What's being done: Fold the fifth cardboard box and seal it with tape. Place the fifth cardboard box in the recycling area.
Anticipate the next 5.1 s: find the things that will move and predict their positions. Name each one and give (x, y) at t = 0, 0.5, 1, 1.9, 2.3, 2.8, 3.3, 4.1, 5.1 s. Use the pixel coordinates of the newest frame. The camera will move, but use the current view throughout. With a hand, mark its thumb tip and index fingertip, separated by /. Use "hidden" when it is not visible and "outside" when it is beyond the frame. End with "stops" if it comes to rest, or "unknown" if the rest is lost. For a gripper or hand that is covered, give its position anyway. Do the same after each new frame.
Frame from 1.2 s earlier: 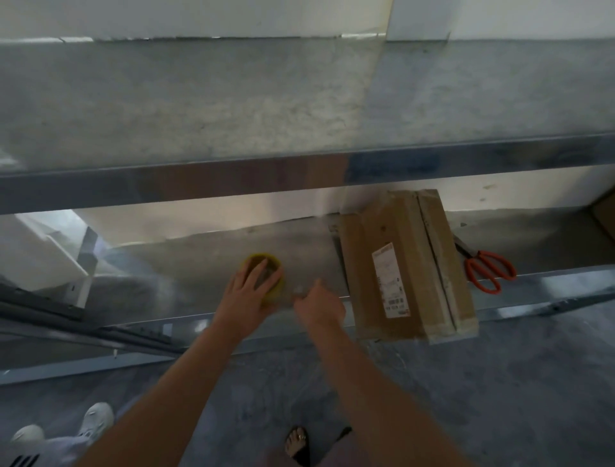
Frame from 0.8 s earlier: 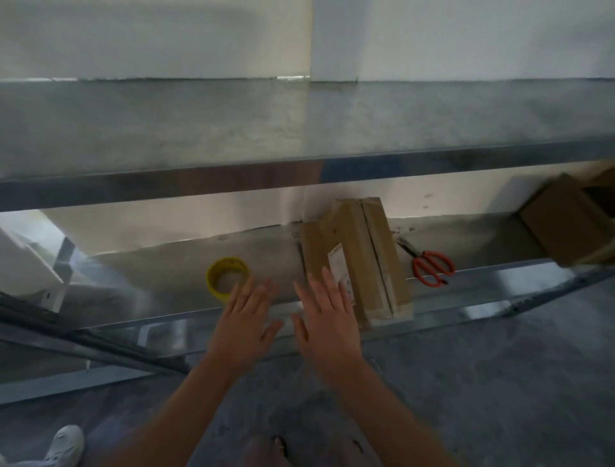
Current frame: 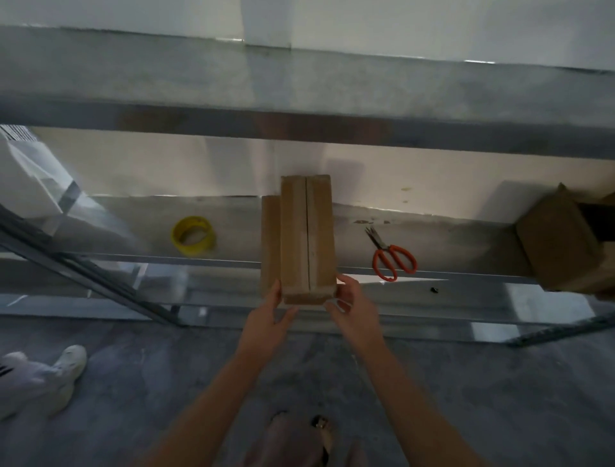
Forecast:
narrow brown cardboard box with taped seam: (303, 239) (301, 226) (300, 232) (300, 229) (300, 227) (307, 246) (315, 235) (332, 241) (504, 276)
left hand: (298, 305)/(283, 276) (295, 276)/(285, 245) (265, 288)/(287, 256) (285, 284)/(289, 249) (290, 276)/(293, 246) (302, 297)/(282, 262) (309, 284)/(290, 256) (331, 276)/(308, 246) (429, 307)/(434, 267)
right hand: (323, 304)/(333, 276) (318, 279)/(328, 257) (331, 290)/(323, 258) (315, 275)/(328, 246) (318, 279)/(330, 245) (336, 282)/(353, 285) (345, 273)/(330, 277) (325, 292)/(382, 253) (486, 351)/(569, 332)

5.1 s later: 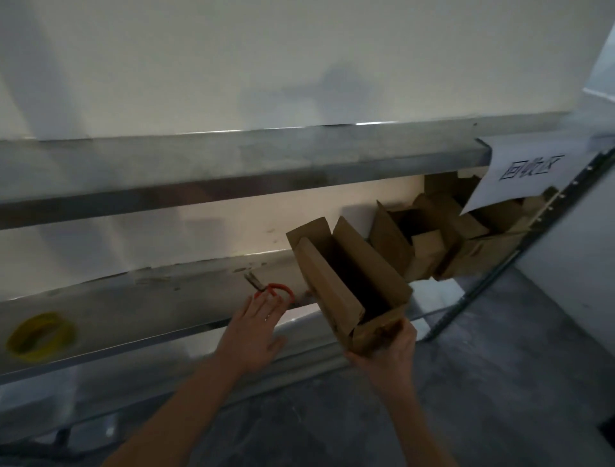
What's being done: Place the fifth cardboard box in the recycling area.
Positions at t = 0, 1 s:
narrow brown cardboard box with taped seam: (349, 284) (391, 246)
left hand: (288, 332)/(286, 293) (398, 296)/(372, 270)
right hand: (344, 354)/(397, 315) (408, 290)/(414, 283)

